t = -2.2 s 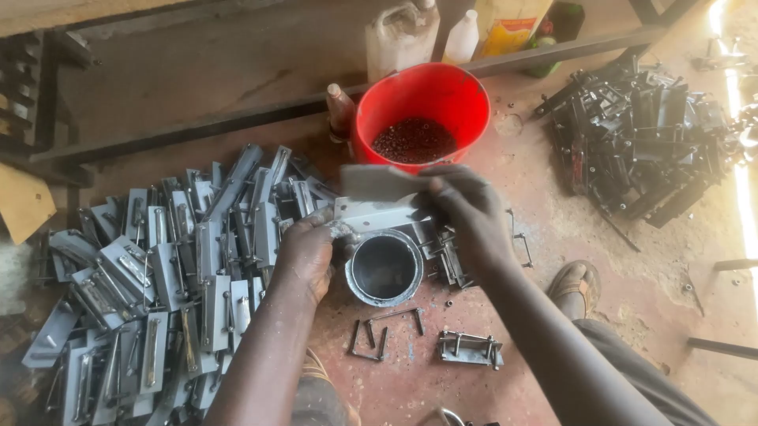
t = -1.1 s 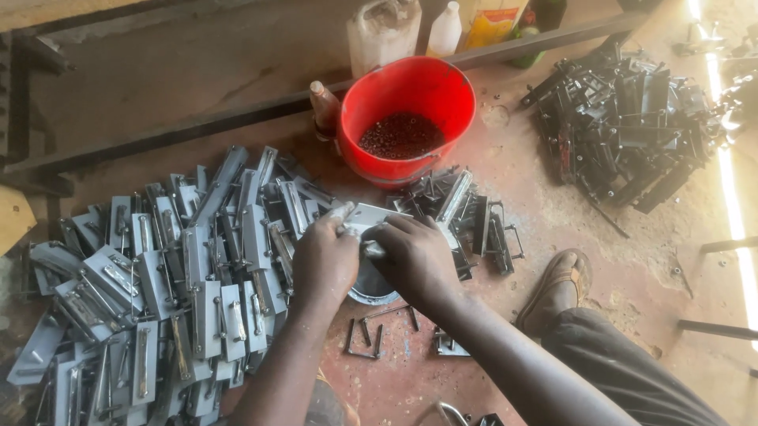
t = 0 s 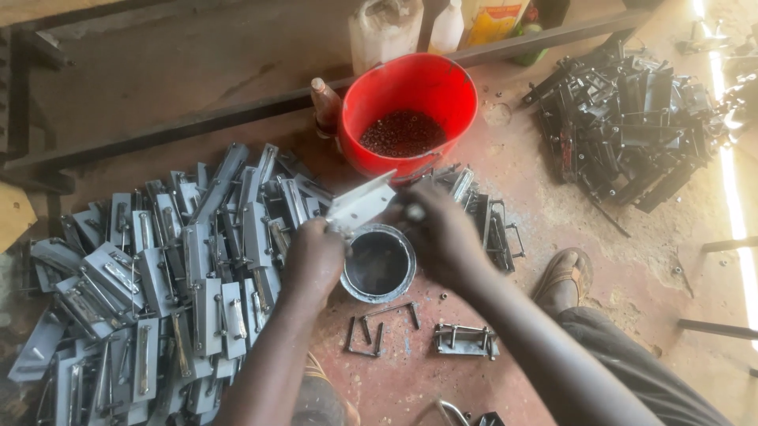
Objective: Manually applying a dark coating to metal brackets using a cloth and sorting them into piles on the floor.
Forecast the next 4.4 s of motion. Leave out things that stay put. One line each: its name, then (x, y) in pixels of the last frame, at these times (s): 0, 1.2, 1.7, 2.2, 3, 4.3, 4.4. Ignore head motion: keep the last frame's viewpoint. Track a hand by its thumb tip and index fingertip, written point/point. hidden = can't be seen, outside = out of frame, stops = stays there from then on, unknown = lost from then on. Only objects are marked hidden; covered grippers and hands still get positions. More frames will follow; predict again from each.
gray paintbrush: (413, 212) (451, 166) (479, 153) (411, 187) (484, 165) (391, 236) (392, 238)
gray coated angle bracket: (361, 202) (361, 195) (365, 195) (367, 201) (371, 196) (389, 206) (386, 207)
left hand: (342, 239)/(343, 233) (326, 217)/(332, 227) (326, 217)/(331, 228) (342, 219)/(342, 229) (333, 213)/(345, 224) (359, 238)/(374, 235) (360, 246)/(372, 241)
right hand: (397, 222)/(399, 205) (471, 160)/(466, 159) (500, 138)/(487, 149) (428, 178)/(419, 168) (496, 147)/(485, 168) (382, 245)/(377, 234) (386, 246)/(380, 236)

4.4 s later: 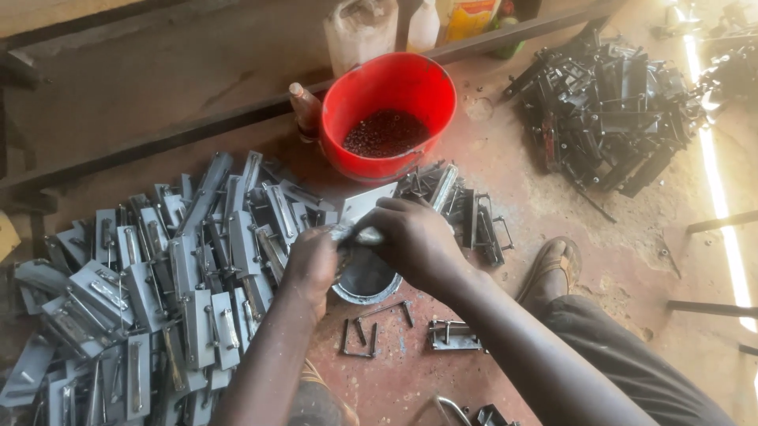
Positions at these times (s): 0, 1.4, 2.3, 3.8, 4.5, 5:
gray paintbrush: (370, 235) (382, 201) (363, 209) (416, 373) (500, 239) (447, 195)
gray coated angle bracket: (365, 205) (352, 221) (341, 192) (308, 182) (326, 204) (363, 209)
square U-bolt: (359, 348) (359, 348) (359, 348) (355, 334) (443, 182) (399, 210)
left hand: (340, 245)/(353, 239) (312, 239)/(315, 224) (293, 220)/(287, 220) (268, 204)/(280, 194) (282, 210)/(286, 194) (319, 208)/(322, 191)
right hand: (364, 243)/(357, 234) (386, 184)/(390, 198) (380, 209)/(374, 196) (372, 353)/(374, 352) (485, 194)/(486, 193) (435, 214)/(428, 206)

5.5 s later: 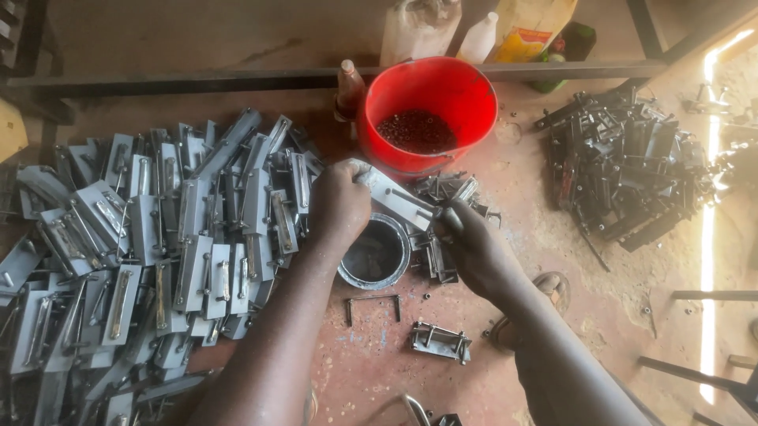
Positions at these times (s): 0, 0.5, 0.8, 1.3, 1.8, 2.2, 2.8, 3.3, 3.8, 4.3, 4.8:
gray paintbrush: (451, 220) (445, 225) (457, 219) (473, 213) (449, 239) (459, 285) (437, 292) (452, 280) (411, 247) (430, 237) (504, 192)
gray coated angle bracket: (393, 196) (404, 204) (408, 208) (421, 237) (412, 266) (433, 205) (429, 210) (387, 229) (368, 267) (380, 270) (379, 218)
square U-bolt: (415, 206) (424, 215) (437, 232) (446, 254) (420, 286) (421, 211) hidden hidden hidden hidden hidden
left hand: (361, 180)/(365, 169) (380, 190)/(387, 182) (384, 191)/(392, 184) (403, 209)/(417, 210) (423, 228)/(435, 220) (399, 249)/(396, 255) (427, 224)/(407, 244) (383, 232)/(346, 249) (379, 251)/(332, 261) (369, 260)/(335, 266) (369, 242)/(341, 229)
right hand: (442, 233)/(434, 218) (435, 227)/(432, 222) (433, 238)/(447, 226) (453, 223)/(455, 207) (443, 249)/(444, 260) (443, 229)/(440, 235) (419, 238)/(414, 245) (440, 235)/(432, 260) (422, 244)/(425, 244) (439, 220)/(441, 225) (523, 177)/(524, 198)

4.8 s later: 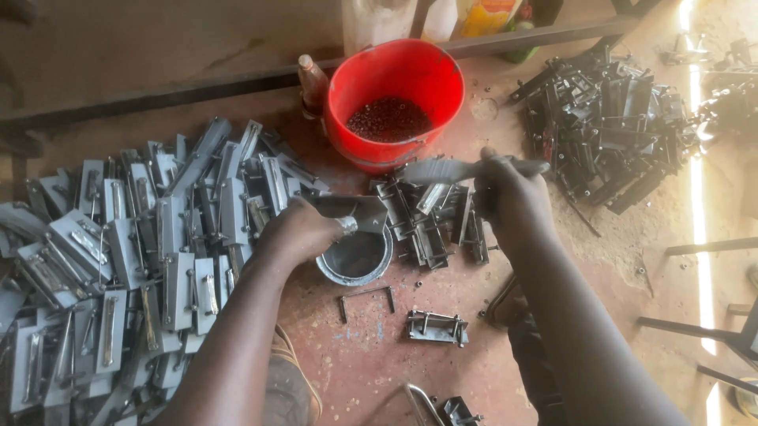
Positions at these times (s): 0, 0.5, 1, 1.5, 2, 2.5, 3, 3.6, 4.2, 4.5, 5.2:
gray paintbrush: (468, 170) (433, 195) (437, 192) (435, 195) (426, 278) (422, 321) (427, 331) (439, 310) (470, 257) (459, 265) (433, 216)
gray coated angle bracket: (349, 213) (331, 149) (324, 144) (328, 142) (324, 159) (325, 155) (335, 161) (333, 172) (366, 179) (365, 183) (385, 198)
square U-bolt: hidden (351, 140) (341, 133) (344, 131) (344, 132) (343, 134) (342, 135) (342, 149) (376, 162) hidden hidden
wide square U-bolt: (365, 293) (365, 293) (365, 293) (365, 293) (365, 293) (365, 293) (362, 305) (461, 213) (438, 165) (412, 176) (388, 199)
left hand: (340, 238)/(314, 228) (359, 190)/(302, 135) (361, 189)/(290, 124) (369, 187)/(297, 120) (299, 139)/(337, 185) (295, 151)/(330, 182) (290, 145)/(348, 179) (296, 142)/(351, 188) (342, 140)/(398, 200) (341, 142)/(390, 194) (383, 174)/(403, 216)
right hand: (484, 153)/(488, 175) (448, 176)/(456, 191) (454, 176)/(458, 190) (446, 173)/(449, 191) (396, 266)/(408, 277) (366, 320)/(376, 305) (390, 320)/(385, 312) (460, 253)/(451, 239) (443, 189)/(435, 198) (419, 208)/(418, 206) (388, 216)/(411, 200)

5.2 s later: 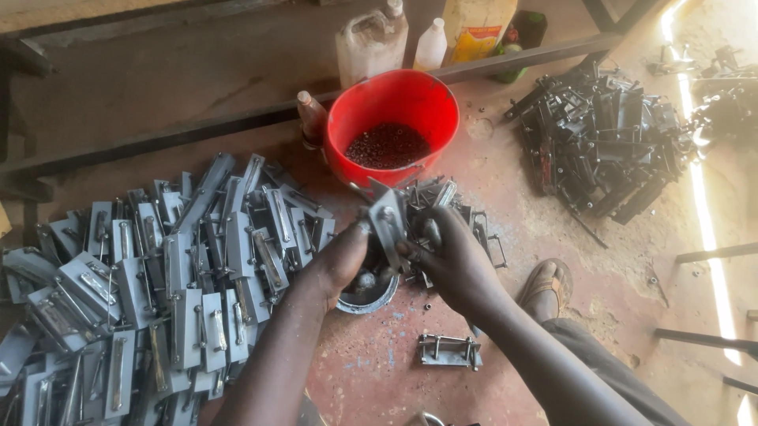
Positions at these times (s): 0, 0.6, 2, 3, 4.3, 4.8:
gray paintbrush: (436, 240) (461, 290) hidden hidden (500, 322) (476, 325)
gray coated angle bracket: (387, 225) (406, 239) hidden hidden hidden hidden
bare metal angle bracket: hidden hidden hidden (421, 264) (434, 225) (421, 243)
dark square U-bolt: hidden hidden hidden hidden (398, 227) (387, 211)
left hand: (384, 202)/(406, 241) (356, 224)/(365, 255) (334, 192)/(337, 204) (398, 236)/(389, 246) (397, 177)/(440, 191) (421, 229)/(414, 228)
right hand: (392, 243)/(413, 225) (404, 242)/(419, 251) (316, 373)/(316, 362) (433, 281)/(428, 272) (463, 255)/(458, 256) (421, 261)/(436, 250)

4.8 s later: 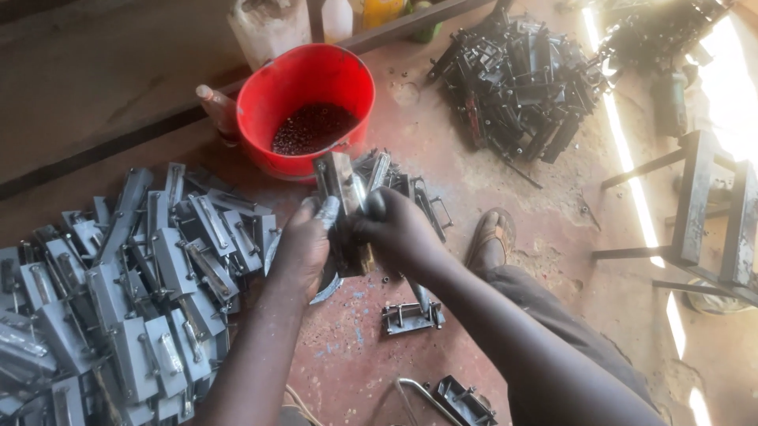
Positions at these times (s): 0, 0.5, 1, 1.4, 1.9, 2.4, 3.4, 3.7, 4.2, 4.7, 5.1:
gray paintbrush: (413, 280) (412, 274) (421, 289) (414, 269) (405, 244) (402, 241) (324, 253) (304, 257) (328, 218) (339, 169) (342, 162)
bare metal angle bracket: (345, 213) (320, 205) (290, 207) (291, 213) (345, 241) (363, 184) (189, 163) (194, 149) (223, 165) (297, 186) (307, 191)
dark square U-bolt: (322, 189) (377, 187) (363, 186) (370, 240) (361, 290) stops
left hand: (337, 199)/(335, 199) (301, 196)/(303, 192) (280, 208)/(282, 202) (286, 206)/(284, 197) (347, 229)/(353, 220) (348, 209)/(348, 197) (165, 193)/(170, 167) (163, 183)/(159, 169) (176, 202)/(173, 187) (253, 205)/(258, 195) (259, 201)/(266, 198)
right hand: (349, 230)/(364, 217) (345, 224)/(367, 194) (343, 245)/(357, 223) (372, 243)/(381, 229) (360, 182)/(370, 190) (403, 149)/(411, 167) (298, 279)/(302, 269) (314, 254)/(316, 244) (360, 178)/(352, 205) (371, 157)/(370, 161) (368, 146)/(376, 150)

